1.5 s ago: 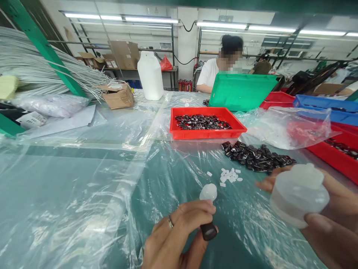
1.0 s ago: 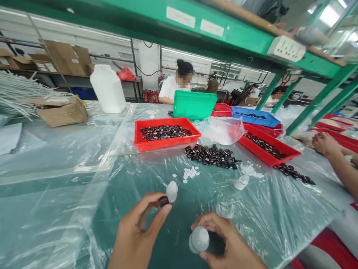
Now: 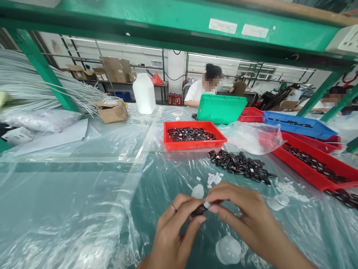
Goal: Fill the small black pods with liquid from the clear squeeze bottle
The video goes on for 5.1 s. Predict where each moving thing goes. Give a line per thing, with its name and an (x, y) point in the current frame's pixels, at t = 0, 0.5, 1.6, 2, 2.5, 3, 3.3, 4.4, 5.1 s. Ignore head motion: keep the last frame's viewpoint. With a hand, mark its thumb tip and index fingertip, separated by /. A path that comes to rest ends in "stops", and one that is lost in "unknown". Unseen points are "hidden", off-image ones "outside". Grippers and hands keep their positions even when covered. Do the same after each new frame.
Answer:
small black pod: (199, 211) (197, 212) (190, 212) (192, 216) (192, 220) (198, 225) (195, 223) hidden (203, 227)
small white plug: (207, 205) (204, 206) (194, 205) (197, 209) (199, 216) (206, 223) (201, 217) hidden hidden
left hand: (199, 215)/(208, 205) (197, 217)/(207, 205) (199, 213)/(209, 210) (200, 217)/(211, 226) (200, 222)/(211, 225) (209, 227)/(217, 243) (204, 222)/(211, 242) unknown
right hand: (213, 204)/(209, 205) (208, 206)/(201, 203) (209, 213)/(196, 213) (213, 219)/(198, 211) (210, 229)/(202, 222) (216, 231)/(210, 227) (216, 233)/(201, 224) (319, 199)/(316, 199) (220, 222)/(210, 220)

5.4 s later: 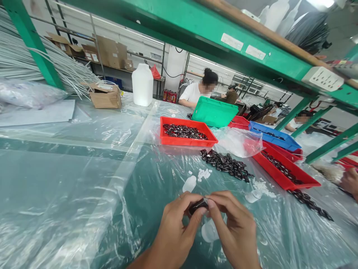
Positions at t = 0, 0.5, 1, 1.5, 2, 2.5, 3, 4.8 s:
small black pod: (198, 206) (197, 206) (197, 208) (198, 207) (199, 208) (199, 208) (197, 208) (340, 237)
right hand: (211, 201)/(204, 198) (210, 203)/(203, 201) (212, 210)/(206, 204) (209, 204)/(203, 201) (217, 207)/(212, 206) (211, 205)/(206, 202) (211, 211)/(204, 203) (323, 220)/(322, 217)

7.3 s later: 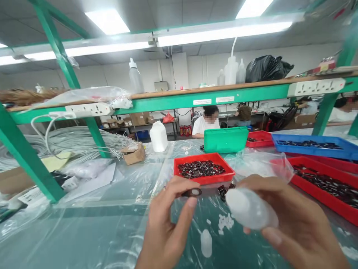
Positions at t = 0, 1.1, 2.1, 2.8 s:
clear squeeze bottle: (252, 208) (238, 267) (247, 268) (251, 268)
small black pod: (192, 193) outside outside outside
left hand: (192, 196)/(200, 190) outside outside outside
right hand: (262, 217)/(243, 186) (240, 265)/(227, 243) outside/(232, 254) outside/(235, 254)

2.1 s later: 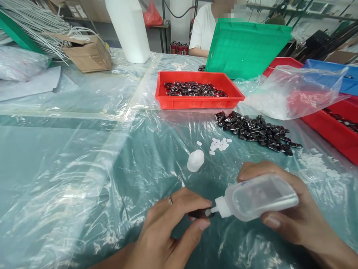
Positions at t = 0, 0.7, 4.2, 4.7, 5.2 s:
clear squeeze bottle: (258, 197) (272, 201) (278, 178) (264, 176) (264, 196)
left hand: (204, 218)/(217, 211) (201, 209)/(207, 205) unknown
right hand: (254, 214)/(244, 184) (271, 218)/(252, 186) (289, 195)/(257, 174) (271, 193)/(239, 170) (277, 205)/(248, 181)

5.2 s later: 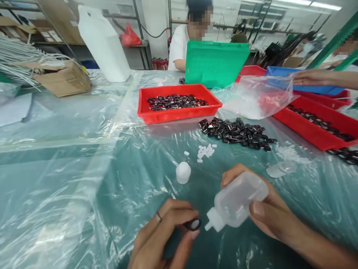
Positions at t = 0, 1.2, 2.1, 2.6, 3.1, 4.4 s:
clear squeeze bottle: (238, 200) (236, 207) (239, 209) (239, 210) (239, 211) (247, 192)
right hand: (250, 207)/(228, 186) (234, 222)/(226, 195) (234, 230)/(227, 199) (235, 234)/(229, 203) (233, 235)/(227, 203) (249, 200)/(234, 179)

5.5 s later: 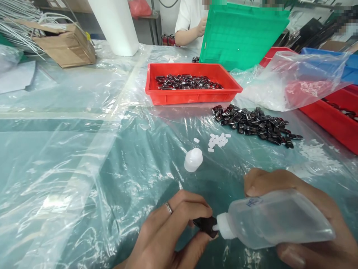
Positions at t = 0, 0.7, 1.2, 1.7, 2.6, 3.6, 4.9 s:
clear squeeze bottle: (275, 219) (276, 229) (280, 234) (285, 231) (295, 209) (293, 202) (237, 193)
small black pod: (206, 225) (204, 227) (205, 228) (206, 228) (206, 228) (206, 227) (223, 257)
left hand: (204, 226)/(215, 219) (200, 225)/(204, 224) (202, 228)/(206, 226) (201, 225)/(205, 224) (201, 225)/(207, 225) (200, 227)/(207, 225) (226, 257)/(241, 262)
right hand: outside/(249, 199) outside/(252, 206) unknown

